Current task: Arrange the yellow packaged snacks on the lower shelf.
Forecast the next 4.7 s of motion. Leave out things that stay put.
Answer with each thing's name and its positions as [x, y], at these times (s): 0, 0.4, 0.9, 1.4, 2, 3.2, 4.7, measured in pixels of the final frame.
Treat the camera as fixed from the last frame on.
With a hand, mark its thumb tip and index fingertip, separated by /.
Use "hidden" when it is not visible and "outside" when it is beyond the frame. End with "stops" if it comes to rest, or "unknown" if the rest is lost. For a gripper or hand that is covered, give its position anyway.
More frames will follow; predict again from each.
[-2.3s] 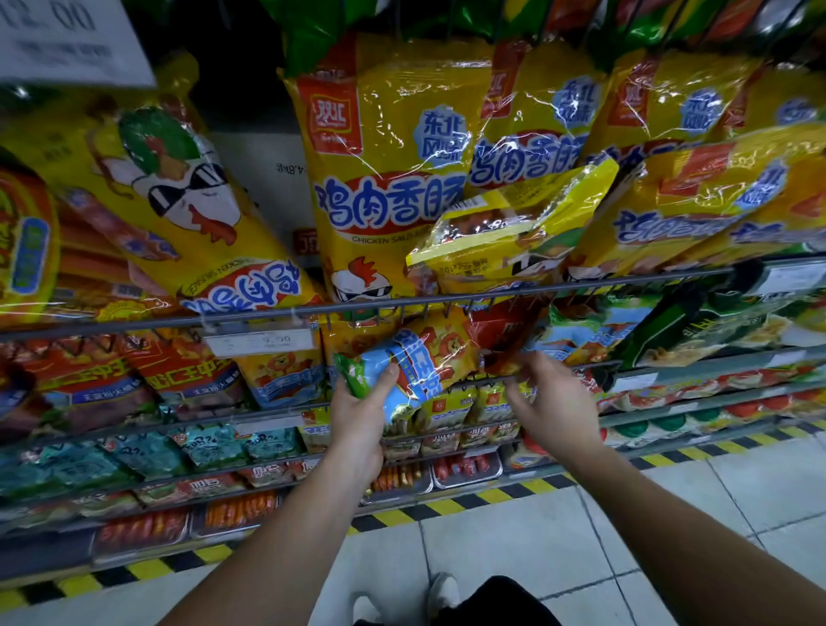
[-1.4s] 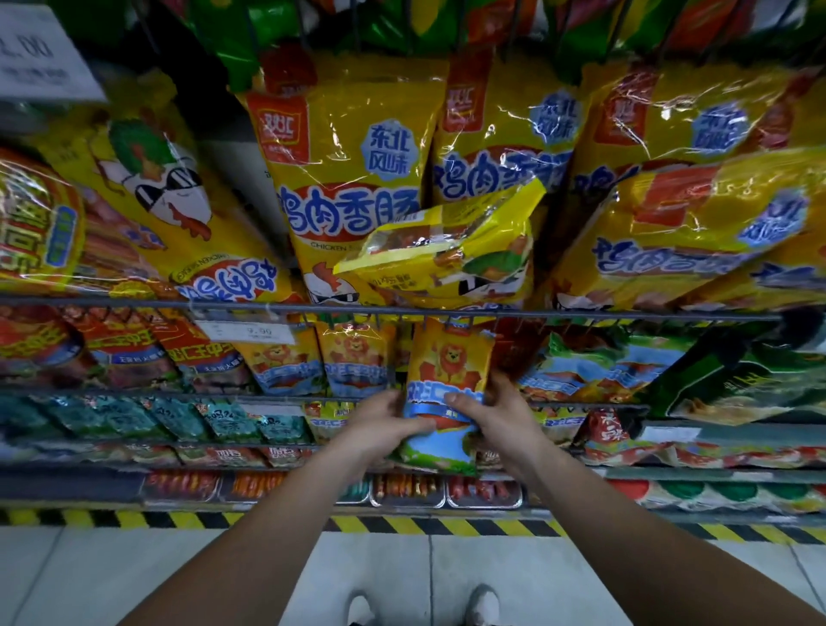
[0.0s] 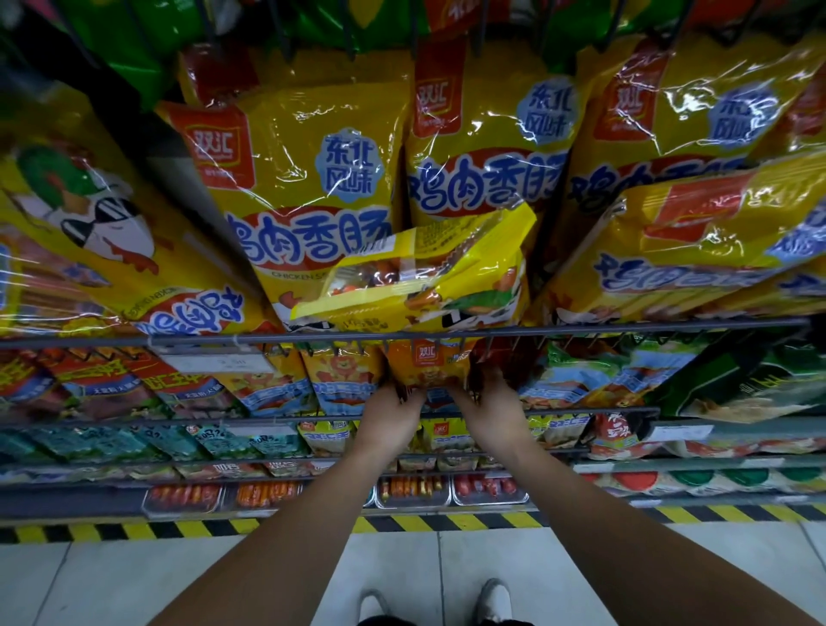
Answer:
small yellow-orange lion sausage pack: [565, 377] [565, 377] [565, 377] [607, 368] [544, 409] [530, 370] [527, 372]
left hand: [425, 385]/[422, 398] [414, 394]/[407, 412] [442, 418]/[428, 403] [441, 398]/[419, 375] [523, 453]/[491, 413] [522, 372]/[500, 372] [524, 430]/[514, 426]
right hand: [449, 381]/[472, 362] [492, 410]/[495, 391] [537, 407]/[534, 389] [559, 395]/[548, 384] [572, 433]/[579, 419] [547, 366]/[564, 352] [622, 379]/[690, 340]

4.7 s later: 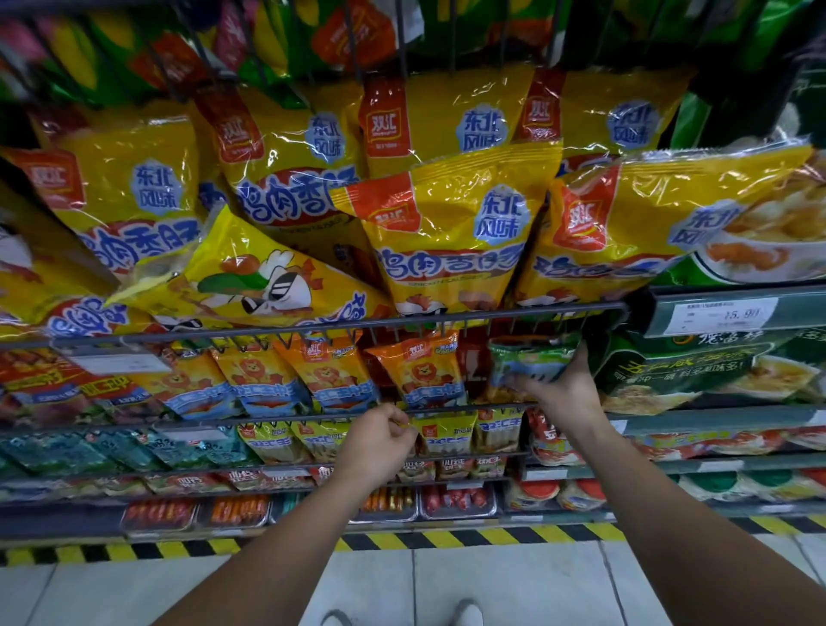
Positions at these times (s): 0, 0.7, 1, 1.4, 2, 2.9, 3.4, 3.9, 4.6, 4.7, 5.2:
small yellow-orange lion sausage pack: [529, 367] [503, 412] [476, 428] [464, 439] [456, 439] [523, 406] [510, 374] [501, 362] [488, 358] [489, 359] [507, 362]
left hand: [415, 423]/[409, 421] [501, 370]/[501, 393] [488, 353]/[485, 378] [465, 414]/[482, 434] [409, 434]/[463, 431] [501, 435]/[497, 409] [497, 392]/[469, 379] [499, 377]/[490, 378] [500, 376]/[488, 381] [499, 377]/[490, 389] [497, 379]/[494, 389]
right hand: [506, 372]/[578, 334] [527, 440]/[528, 385] [510, 443]/[477, 388] [468, 461]/[476, 413] [481, 449]/[553, 422] [526, 406]/[550, 373] [517, 368]/[533, 321] [518, 345]/[519, 315] [510, 348]/[507, 320] [511, 348]/[511, 318] [537, 385]/[547, 346]

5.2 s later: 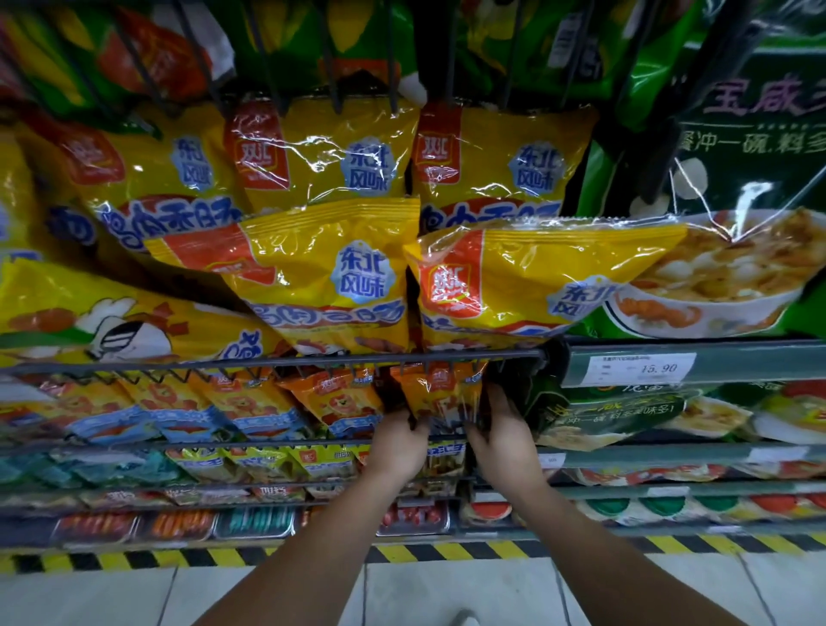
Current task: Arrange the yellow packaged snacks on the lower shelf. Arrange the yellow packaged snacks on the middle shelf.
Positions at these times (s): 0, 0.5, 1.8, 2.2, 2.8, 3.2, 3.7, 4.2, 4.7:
yellow chicken sausage bag: [323, 278] [323, 278] [318, 226] [341, 211] [317, 214] [287, 245] stops
yellow chicken sausage bag: [523, 284] [523, 284] [500, 242] [504, 225] [504, 232] [501, 251] stops
yellow chicken sausage bag: [110, 325] [110, 325] [110, 325] [110, 325] [110, 325] [110, 325] [110, 325] [105, 310] [53, 287]
left hand: [427, 412]/[425, 421] [407, 416]/[403, 394] [392, 340]/[378, 201] [401, 320]/[405, 180] [393, 321]/[379, 195] [295, 373]/[299, 296] [45, 434]/[45, 374] outside [52, 398]/[6, 353]
right hand: [469, 420]/[482, 378] [471, 431]/[476, 403] [429, 328]/[446, 230] [428, 303]/[460, 183] [433, 318]/[457, 200] [377, 324]/[399, 246] [50, 385]/[75, 268] [87, 330]/[126, 267] outside/[52, 295]

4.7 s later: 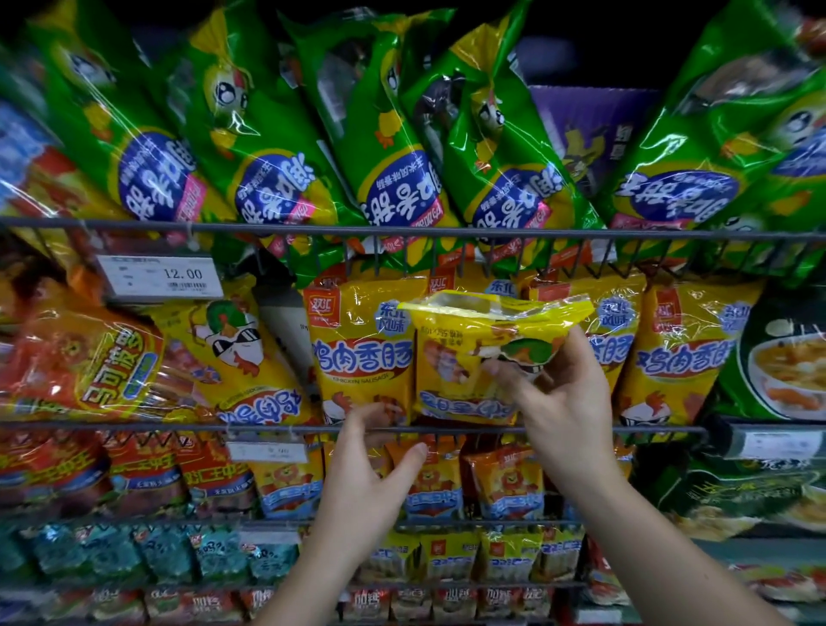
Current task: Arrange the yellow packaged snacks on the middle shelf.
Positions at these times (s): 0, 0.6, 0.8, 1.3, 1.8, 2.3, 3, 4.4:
yellow chicken sausage bag: [488, 359] [509, 364] [497, 372] [452, 355] [460, 362] [493, 336] [487, 354] [482, 345]
left hand: [427, 437]/[397, 405] [478, 438]/[444, 399] [464, 429]/[432, 389] [420, 369]/[383, 319] [464, 377]/[427, 295] [484, 370]/[439, 262] [466, 371]/[451, 328] [448, 354]/[442, 308]
right hand: [485, 357]/[524, 361] [560, 364]/[568, 339] [555, 378]/[547, 360] [494, 430]/[493, 421] [488, 396]/[528, 311] [495, 352]/[519, 310] [481, 361]/[510, 338] [494, 397]/[476, 333]

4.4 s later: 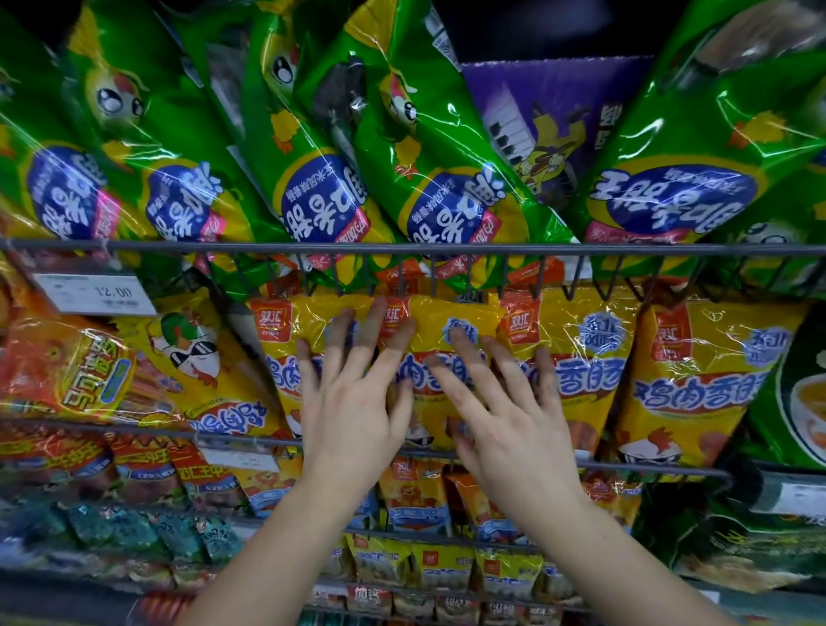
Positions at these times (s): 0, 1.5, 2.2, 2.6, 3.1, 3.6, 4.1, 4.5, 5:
yellow chicken sausage bag: [200, 368] [200, 368] [184, 368] [144, 385] [127, 393] [175, 387] [71, 395] outside outside
left hand: [406, 377]/[404, 323] [145, 429]/[153, 374] [140, 398]/[125, 364] [138, 413]/[128, 385] [145, 430]/[161, 433] [142, 456]/[159, 424] outside/[52, 368] outside outside
right hand: [462, 424]/[439, 354] [198, 425]/[226, 367] [167, 368]/[203, 326] [124, 410]/[142, 342] [121, 422]/[145, 376] [156, 398]/[242, 351] [158, 420]/[244, 382] [88, 452]/[155, 374] [55, 435]/[103, 387]

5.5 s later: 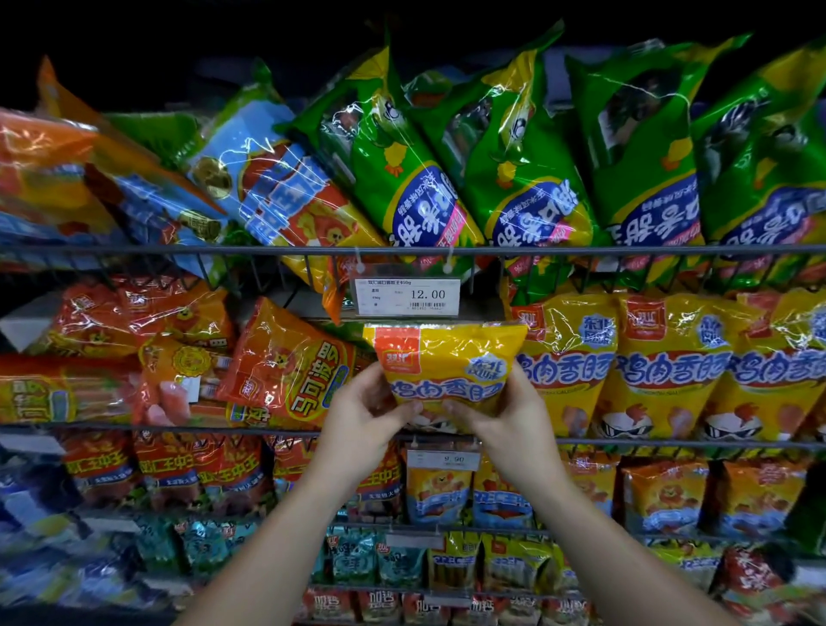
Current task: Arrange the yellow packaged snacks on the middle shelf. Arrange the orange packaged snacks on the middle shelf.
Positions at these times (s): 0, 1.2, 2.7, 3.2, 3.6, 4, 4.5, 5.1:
yellow chicken sausage bag: [443, 374] [445, 363] [458, 365] stops
orange Marco Polo sausage bag: [297, 369] hidden [196, 352] [196, 336] [230, 334] [247, 340] [258, 340] [260, 336]
left hand: [421, 401]/[418, 379] [419, 359]/[423, 352] [299, 395]/[290, 392] [302, 367]/[294, 359] [294, 343]/[292, 335] [309, 338]/[310, 325] [321, 336]/[324, 325] [318, 342]/[315, 330]
right hand: [443, 401]/[465, 361] [450, 402]/[450, 344] [326, 366]/[343, 318] [361, 333]/[365, 324] [364, 326]/[376, 317] [371, 349]/[386, 326] [376, 357]/[397, 328] [384, 361]/[402, 334]

